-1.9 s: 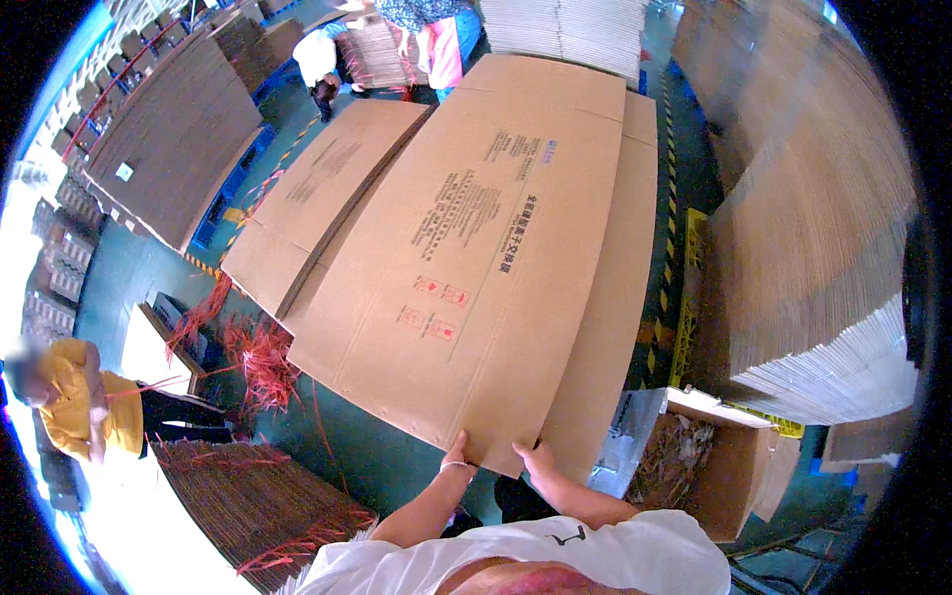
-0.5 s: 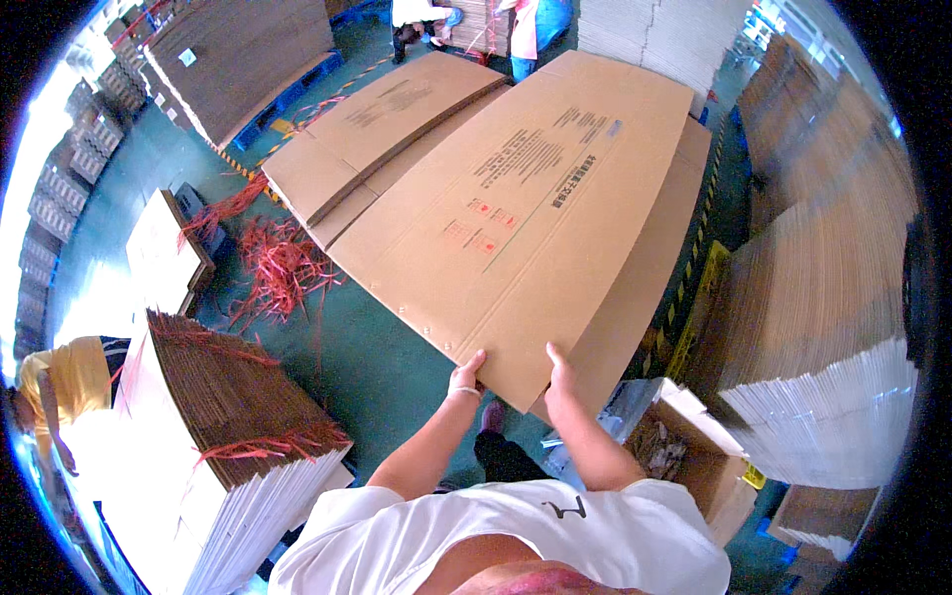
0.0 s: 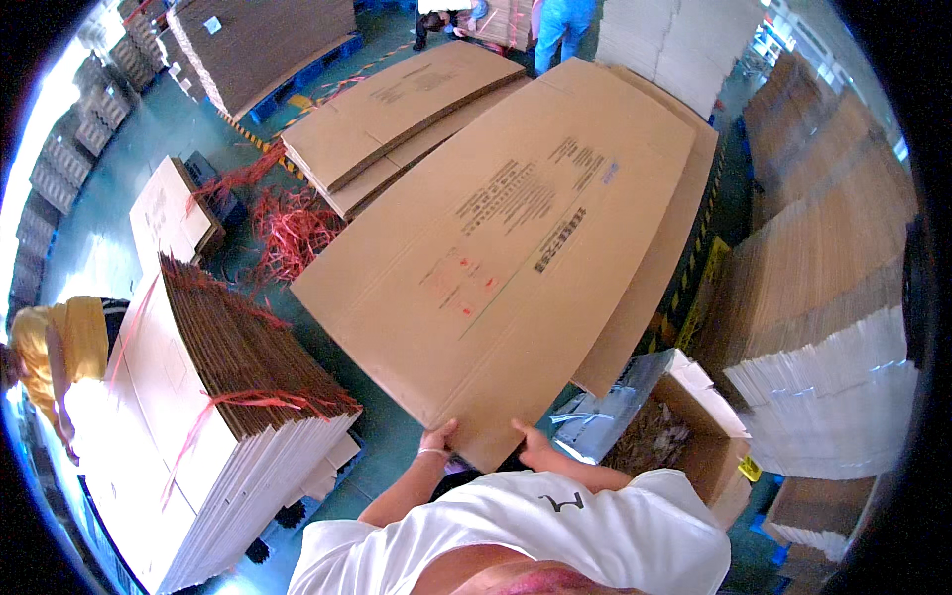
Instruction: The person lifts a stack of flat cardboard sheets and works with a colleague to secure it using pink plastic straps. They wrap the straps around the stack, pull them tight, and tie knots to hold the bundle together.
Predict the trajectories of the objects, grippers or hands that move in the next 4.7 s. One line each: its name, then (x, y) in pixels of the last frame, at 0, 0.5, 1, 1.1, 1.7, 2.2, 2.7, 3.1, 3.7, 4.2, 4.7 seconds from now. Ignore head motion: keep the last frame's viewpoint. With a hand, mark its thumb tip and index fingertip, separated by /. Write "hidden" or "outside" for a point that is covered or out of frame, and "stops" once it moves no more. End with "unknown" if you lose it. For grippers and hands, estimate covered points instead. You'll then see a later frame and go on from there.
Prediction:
bundle of flat printed cardboard sheets: (503, 238) (495, 252) (510, 248) (509, 249) (486, 268) (484, 270) (429, 249) (333, 297) (201, 405) (144, 446) (132, 498)
left hand: (455, 420)/(453, 412) (427, 437)/(424, 432) (433, 481)/(442, 477) (435, 483)/(443, 474) (448, 476)/(458, 465) (457, 470)/(465, 455) (373, 443)/(371, 435) (237, 501)/(246, 488) (150, 547)/(158, 540) (135, 552)/(140, 546) (138, 572)/(142, 568)
right hand: (513, 425)/(506, 421) (568, 403)/(566, 408) (632, 286)/(626, 295) (629, 273)/(622, 284) (624, 262)/(623, 271) (639, 242)/(633, 254) (631, 196)/(617, 202) (587, 237)/(573, 236) (458, 340)/(446, 333) (304, 409)/(313, 393) (229, 505)/(246, 483)

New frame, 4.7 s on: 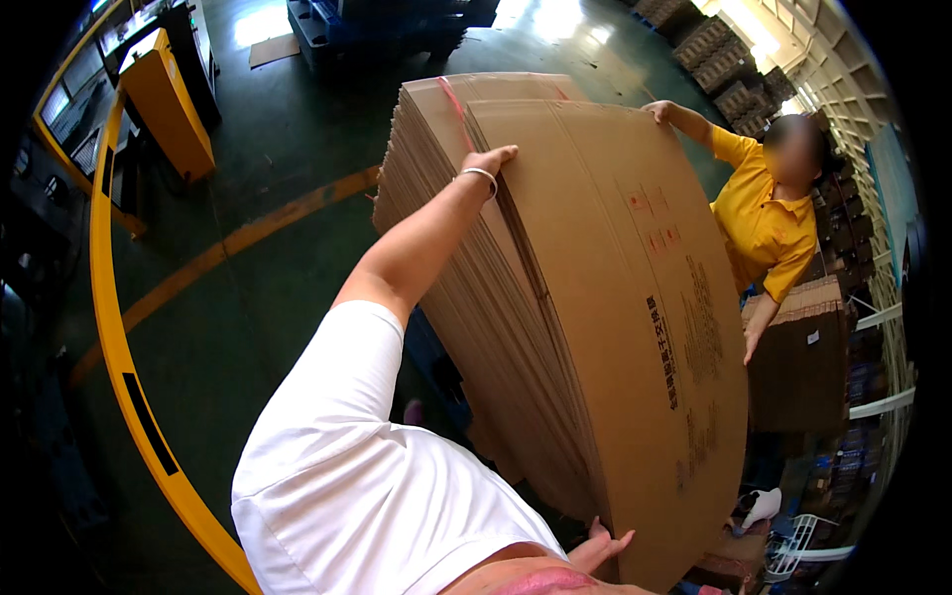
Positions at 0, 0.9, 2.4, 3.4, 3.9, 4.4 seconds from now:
bundle of flat printed cardboard sheets: (647, 320) (601, 225) (581, 248) (626, 299) stops
pink plastic strap: (452, 101) hidden hidden (432, 95) (440, 78) (441, 47)
left hand: (514, 145)/(508, 156) (451, 91)/(445, 102) (436, 97)/(429, 114) (416, 99)/(420, 109) (443, 75)/(451, 78) (442, 39)/(450, 45)
right hand: (631, 523)/(625, 521) (647, 414)/(636, 418) (627, 427)/(616, 430) (480, 350)/(483, 369) (426, 333)/(432, 350) (407, 319)/(414, 333)

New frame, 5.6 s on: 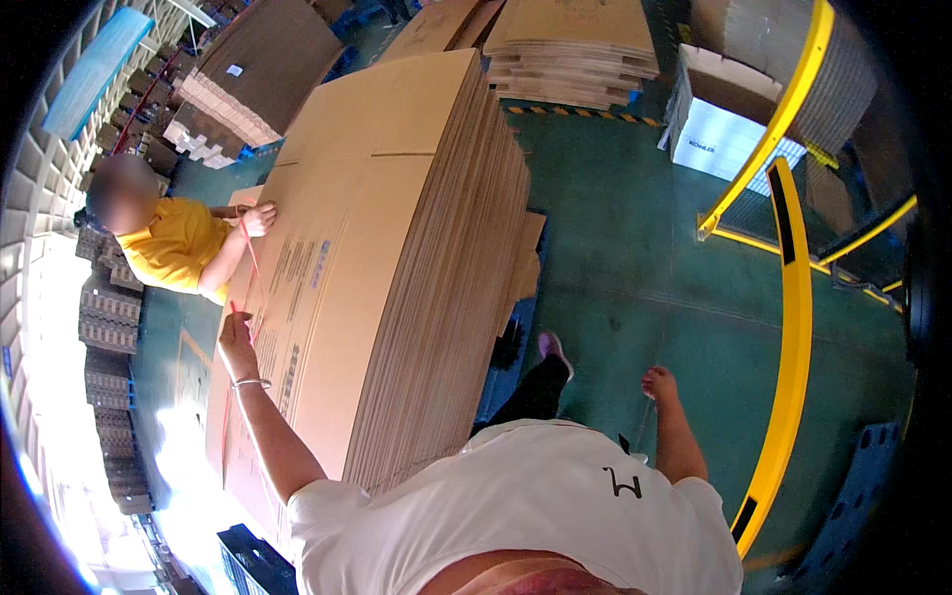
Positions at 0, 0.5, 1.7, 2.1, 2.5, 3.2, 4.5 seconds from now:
pink plastic strap: (234, 335) (214, 296) (348, 96) (373, 93) (388, 90) (433, 65) (413, 76)
left hand: (237, 315)/(249, 321) (208, 308)/(214, 308) (335, 153)/(341, 161) (370, 125)/(375, 132) (397, 94)/(400, 92) (451, 56)/(452, 55) (430, 67)/(432, 68)
right hand: (649, 372)/(648, 368) (649, 241)/(648, 244) (455, 76)/(451, 84) (442, 75)/(440, 80) (443, 74)/(440, 83) (446, 68)/(446, 71) (443, 72)/(446, 66)

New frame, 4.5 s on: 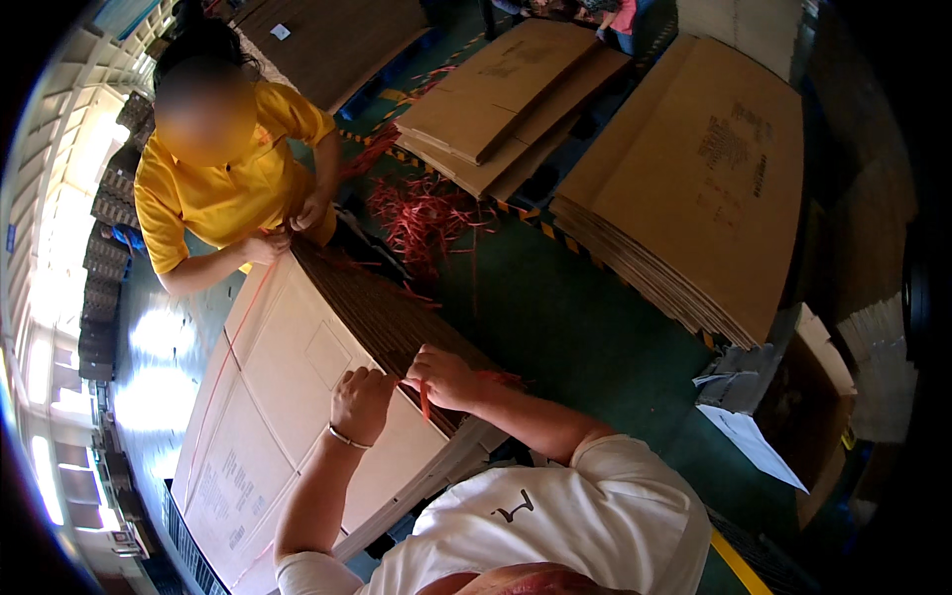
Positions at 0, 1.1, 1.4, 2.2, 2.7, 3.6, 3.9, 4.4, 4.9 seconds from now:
pink plastic strap: (350, 416) (334, 462) (295, 515) (305, 502) (301, 503) (302, 500) (299, 507) (337, 453) (337, 453)
left hand: (386, 388)/(391, 386) (376, 403)/(376, 401) (410, 380)/(410, 375) (406, 412)/(403, 413) (399, 384)/(401, 372) (396, 382)/(393, 375) (396, 389)/(388, 391) (388, 439)/(367, 407) (458, 417)/(467, 401)
right hand: (410, 383)/(417, 379) (411, 367)/(415, 373) (409, 383)/(408, 379) (411, 389)/(419, 378) (412, 378)/(420, 375) (407, 375)/(406, 370) (438, 380)/(437, 379) (596, 436)/(598, 428) (600, 458)/(602, 452)

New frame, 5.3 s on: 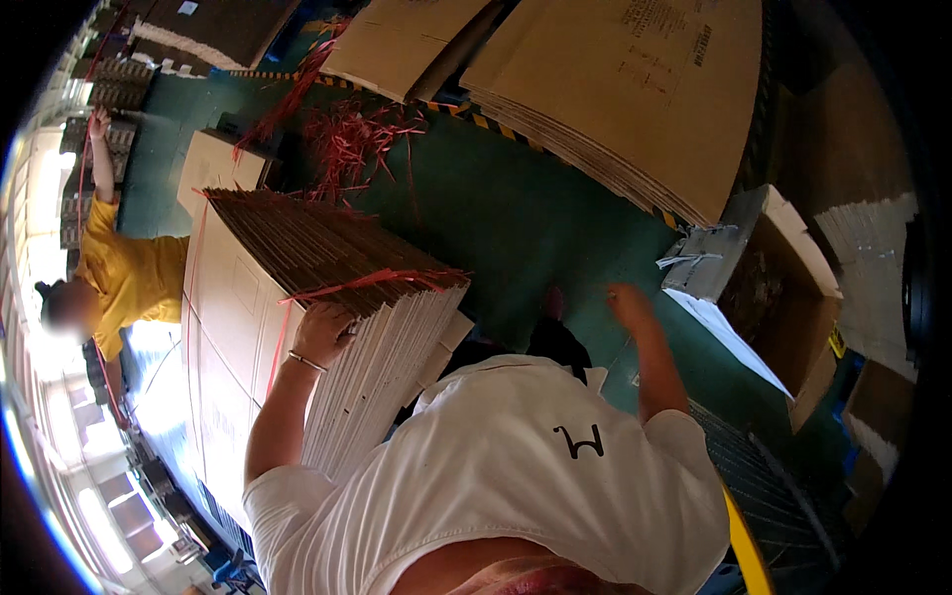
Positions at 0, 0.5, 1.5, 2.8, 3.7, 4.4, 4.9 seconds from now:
pink plastic strap: (411, 171) (411, 171) (410, 174) (428, 170) (530, 87) (486, 65) (470, 103)
left hand: (351, 338)/(353, 318) (461, 243)/(456, 228) (424, 201)/(414, 207) (504, 233)/(508, 237) (492, 341)/(489, 346) (496, 118)/(502, 117) (376, 333)/(391, 336)
right hand: (611, 302)/(610, 294) (589, 275)/(588, 269) (507, 58)/(519, 51) (498, 84)/(493, 79) outside (484, 14)/(470, 25) outside

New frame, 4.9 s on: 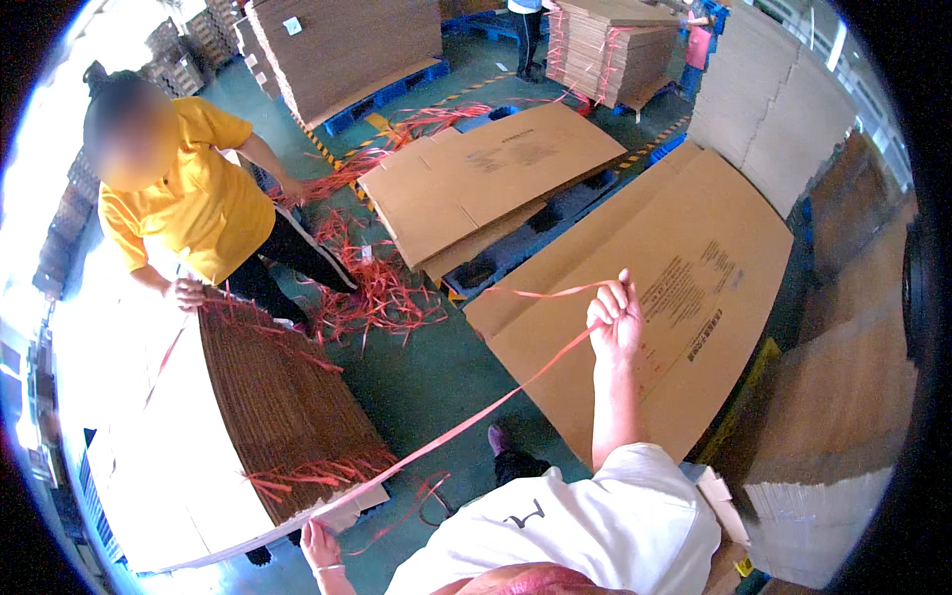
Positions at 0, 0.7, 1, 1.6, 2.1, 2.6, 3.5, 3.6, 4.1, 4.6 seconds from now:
pink plastic strap: (461, 428) (283, 593) (237, 592) outside (165, 563) (126, 551) (158, 570) (157, 568) (159, 564) (158, 556)
left hand: (310, 521)/(321, 529) outside outside unknown
right hand: (631, 284)/(623, 274) (302, 500)/(297, 512) (248, 496)/(243, 504) (230, 472)/(227, 469) (224, 468)/(223, 465) (209, 475)/(211, 472) (143, 565)/(140, 555) stops

